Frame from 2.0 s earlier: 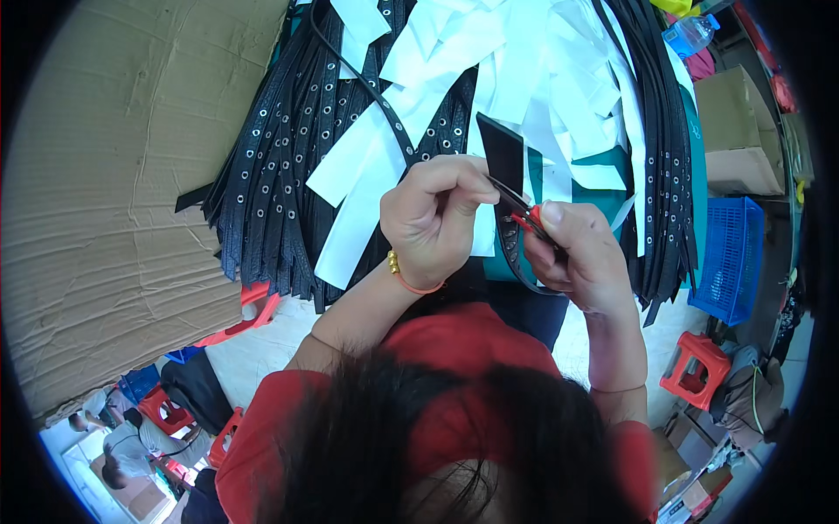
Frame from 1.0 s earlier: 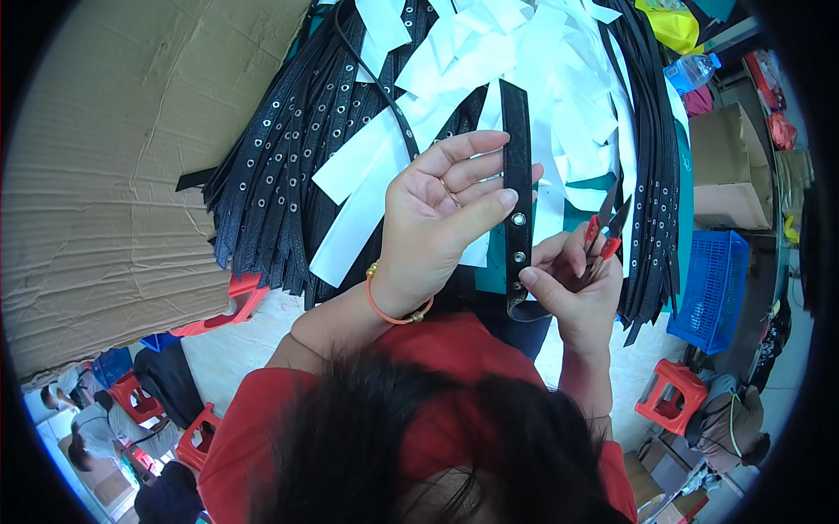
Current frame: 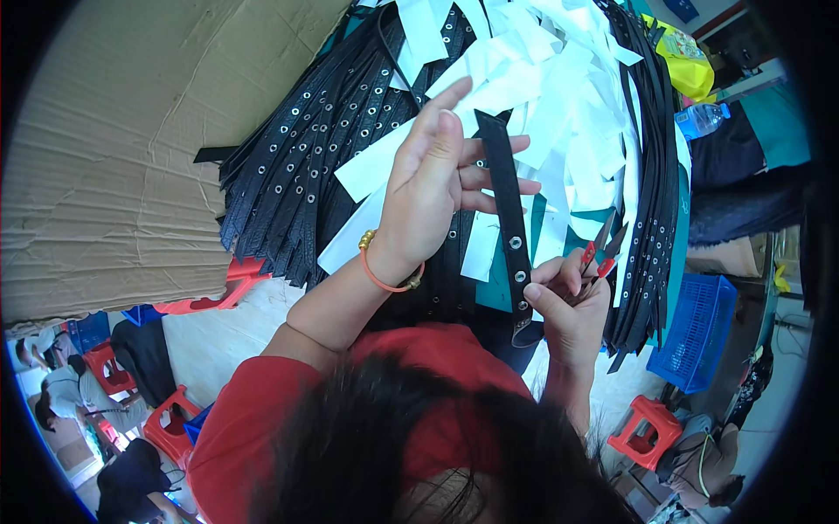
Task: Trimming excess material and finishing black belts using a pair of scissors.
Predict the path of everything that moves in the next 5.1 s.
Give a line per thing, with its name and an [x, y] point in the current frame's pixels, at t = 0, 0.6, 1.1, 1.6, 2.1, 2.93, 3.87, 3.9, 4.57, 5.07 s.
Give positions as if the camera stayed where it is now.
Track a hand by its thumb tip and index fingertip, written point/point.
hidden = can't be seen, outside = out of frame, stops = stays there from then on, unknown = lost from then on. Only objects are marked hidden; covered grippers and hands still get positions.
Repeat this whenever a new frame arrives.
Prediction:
red-handled thread snips: [599, 257] [606, 250] [611, 259] [613, 269] [705, 141] [690, 149] [639, 273] [643, 275] [703, 353] [703, 327]
black belt with eyelets: [519, 269] [532, 282] [539, 271] [546, 253] [646, 180] [610, 116] [573, 98] [578, 100] [720, 139] hidden
left hand: [437, 108]/[465, 84] [531, 190]/[545, 179] [514, 135]/[527, 129] [451, 31]/[477, 35] [645, 45]/[648, 54] [614, 183]/[618, 177] [586, 149]/[593, 134] [589, 149]/[596, 129] outside [524, 8]/outside
right hand: [526, 291]/[570, 283] [542, 276]/[579, 279] [570, 280]/[588, 288] [557, 304]/[600, 298] [665, 147]/[671, 173] [653, 150]/[639, 159] [569, 302]/[608, 303] [573, 304]/[612, 304] [683, 348]/[691, 350] [680, 347]/[678, 348]

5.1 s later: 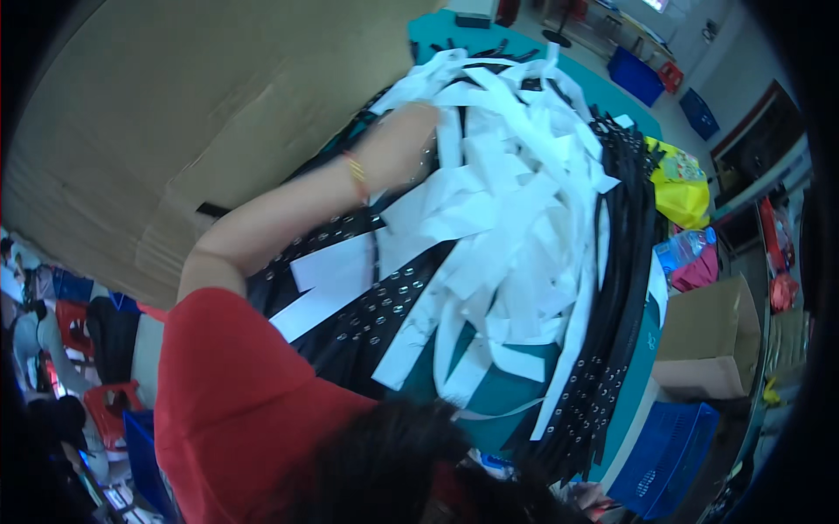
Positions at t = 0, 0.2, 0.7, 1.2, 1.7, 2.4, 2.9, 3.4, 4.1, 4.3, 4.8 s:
red-handled thread snips: [576, 474] [561, 460] [334, 310] [335, 334] [339, 339] [344, 345] [396, 469] [428, 463] [508, 440] [470, 396] [441, 421]
black belt with eyelets: [375, 242] [375, 242] [357, 215] [382, 204] [388, 208] [380, 185] [387, 243] [406, 314] [419, 360] [441, 370] [438, 370]
left hand: [427, 156]/[441, 139] [303, 173]/[297, 171] [314, 199]/[313, 206] [321, 129]/[337, 138] [327, 126]/[342, 133] [292, 131]/[306, 142] [287, 139]/[312, 141] [298, 121]/[330, 120] [341, 383]/[369, 368] [356, 392]/[379, 370] [391, 379]/[391, 381]
right hand: [571, 486]/[572, 486] [536, 439]/[532, 450] [300, 323]/[319, 322] [311, 368]/[324, 363] [325, 384]/[331, 373] [307, 362]/[329, 366] [373, 473]/[381, 478] [417, 522]/outside [459, 419]/[459, 428] [414, 391]/[438, 414] [431, 427]/[440, 440]

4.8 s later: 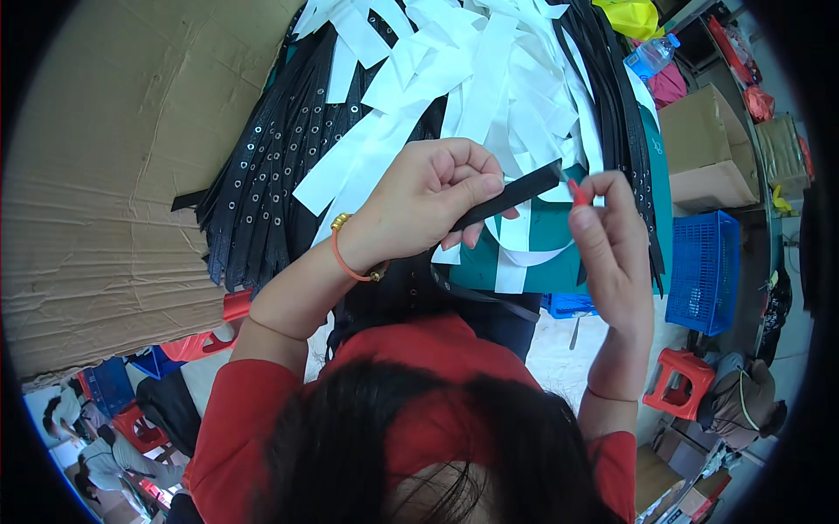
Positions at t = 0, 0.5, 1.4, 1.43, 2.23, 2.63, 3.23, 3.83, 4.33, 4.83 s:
red-handled thread snips: [578, 195] [563, 235] [544, 227] [547, 225] [599, 174] [582, 180] [568, 175] [562, 221] [554, 201] [600, 166]
black belt with eyelets: [505, 199] [479, 244] [479, 251] [483, 250] [507, 247] [539, 211] [505, 242] [513, 233] [509, 225] [528, 234]
left hand: [500, 178]/[498, 185] [525, 194]/[519, 213] [518, 196]/[517, 205] [517, 201]/[517, 202] [542, 211]/[544, 173] [535, 201]/[533, 195] [530, 194]/[530, 184] [533, 178]/[532, 182] [533, 165]/[532, 179] [540, 188]/[540, 175]
right hand: [575, 205]/[585, 222] [562, 247]/[601, 249] [542, 239]/[573, 243] [546, 234]/[573, 239] [581, 188]/[576, 190] [563, 202]/[552, 209] [549, 190]/[548, 200] [557, 232]/[580, 227] [546, 206]/[572, 218] [571, 172]/[582, 198]

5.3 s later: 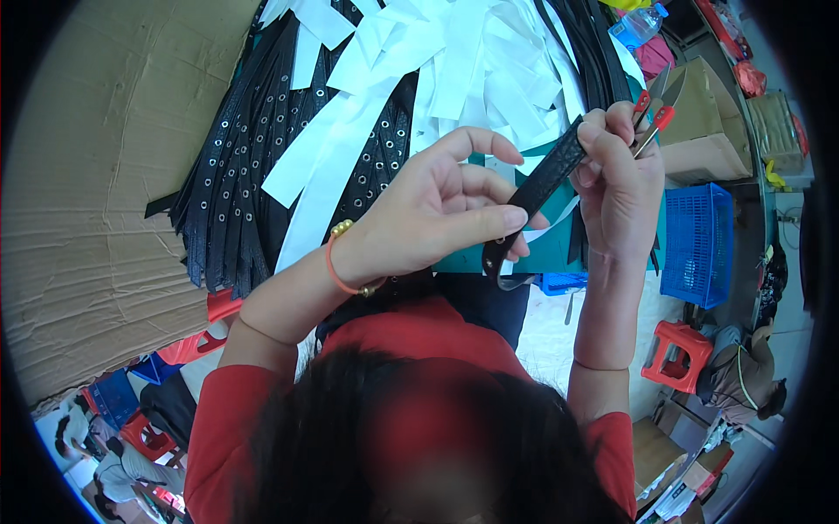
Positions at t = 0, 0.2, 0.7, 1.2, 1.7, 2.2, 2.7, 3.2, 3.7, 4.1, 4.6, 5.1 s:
red-handled thread snips: [652, 114] [647, 121] [600, 187] [543, 219] [524, 212] [526, 208] [528, 206] [523, 203] [523, 203] [565, 161] [573, 144] [602, 157]
black belt with eyelets: [514, 216] [500, 199] [497, 176] [469, 190] [441, 186] [474, 192] [478, 196] [473, 193] [476, 190] [484, 179] [487, 182] [454, 189]
left hand: [512, 198]/[518, 157] [496, 182]/[507, 155] [478, 182]/[485, 159] [465, 206]/[478, 166] [456, 204]/[469, 159] [461, 200]/[475, 156] [464, 197]/[477, 157] [459, 191]/[473, 156] [469, 197]/[480, 153] [469, 187]/[479, 151] [503, 180]/[505, 172] [480, 210]/[475, 173]
right hand: [583, 127]/[619, 140] [582, 136]/[615, 151] [570, 202]/[577, 179] [525, 238]/[562, 220] [502, 231]/[549, 224] [506, 222]/[546, 216] [509, 223]/[549, 214] [505, 218]/[544, 210] [507, 214]/[547, 212] [561, 162]/[568, 163] [561, 152]/[553, 174] [608, 168]/[590, 148]

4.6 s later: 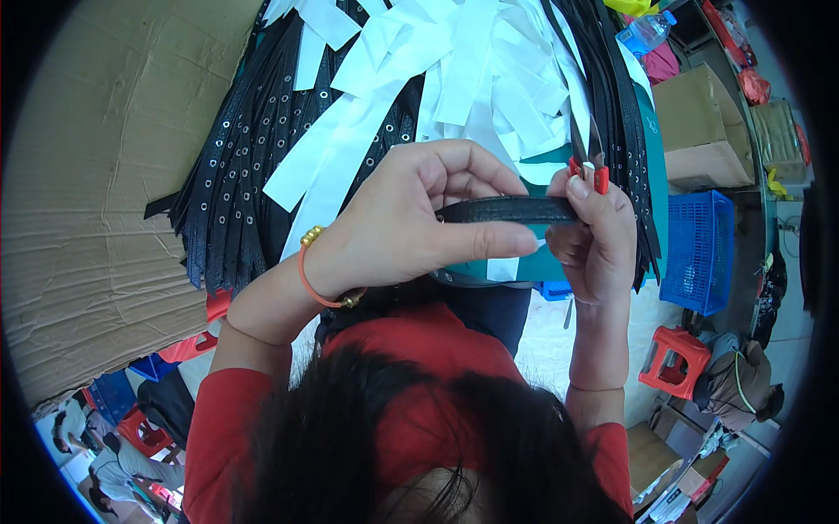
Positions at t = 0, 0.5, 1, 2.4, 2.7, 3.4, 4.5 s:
red-handled thread snips: [589, 170] [619, 190] [540, 251] [535, 239] [533, 249] [516, 235] [574, 150]
black belt with eyelets: [498, 210] [466, 219] [450, 256] [449, 213] [446, 212] [437, 208] [495, 170]
left hand: [517, 212]/[518, 201] [492, 245]/[488, 202] [462, 305]/[474, 251] [481, 247]/[480, 198] unknown
right hand: [576, 178]/[566, 200] [626, 204]/[607, 177] [533, 284]/[566, 244] [515, 261]/[552, 248] [512, 267]/[551, 260] [497, 249]/[533, 247] [542, 156]/[531, 168]

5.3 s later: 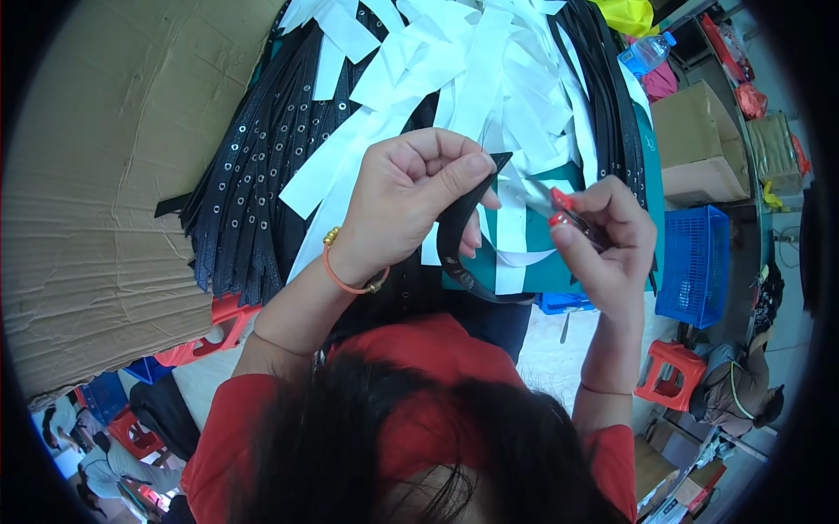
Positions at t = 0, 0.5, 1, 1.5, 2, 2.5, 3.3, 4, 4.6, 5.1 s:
red-handled thread snips: [560, 210] [551, 222] [541, 226] [546, 225] [559, 165] [570, 158] [563, 163] [558, 230] [588, 218] [593, 185]
black belt with eyelets: [451, 229] [451, 245] [456, 238] [463, 232] [501, 183] [477, 271] [483, 244] [493, 253] [508, 235] [522, 232]
left hand: [479, 161]/[489, 164] [494, 184]/[497, 192] [502, 193]/[501, 205] [506, 189]/[505, 204] [496, 148]/[487, 123] [509, 203]/[503, 184] [500, 174]/[506, 176] [510, 192]/[511, 184] [501, 160]/[505, 156] [478, 148]/[463, 112]
right hand: [551, 226]/[572, 212] [551, 238]/[577, 231] [551, 232]/[567, 227] [550, 233]/[566, 226] [539, 174]/[529, 191] [541, 179]/[543, 188] [544, 181]/[536, 195] [551, 243]/[579, 242] [538, 225]/[557, 238] [532, 209]/[572, 216]

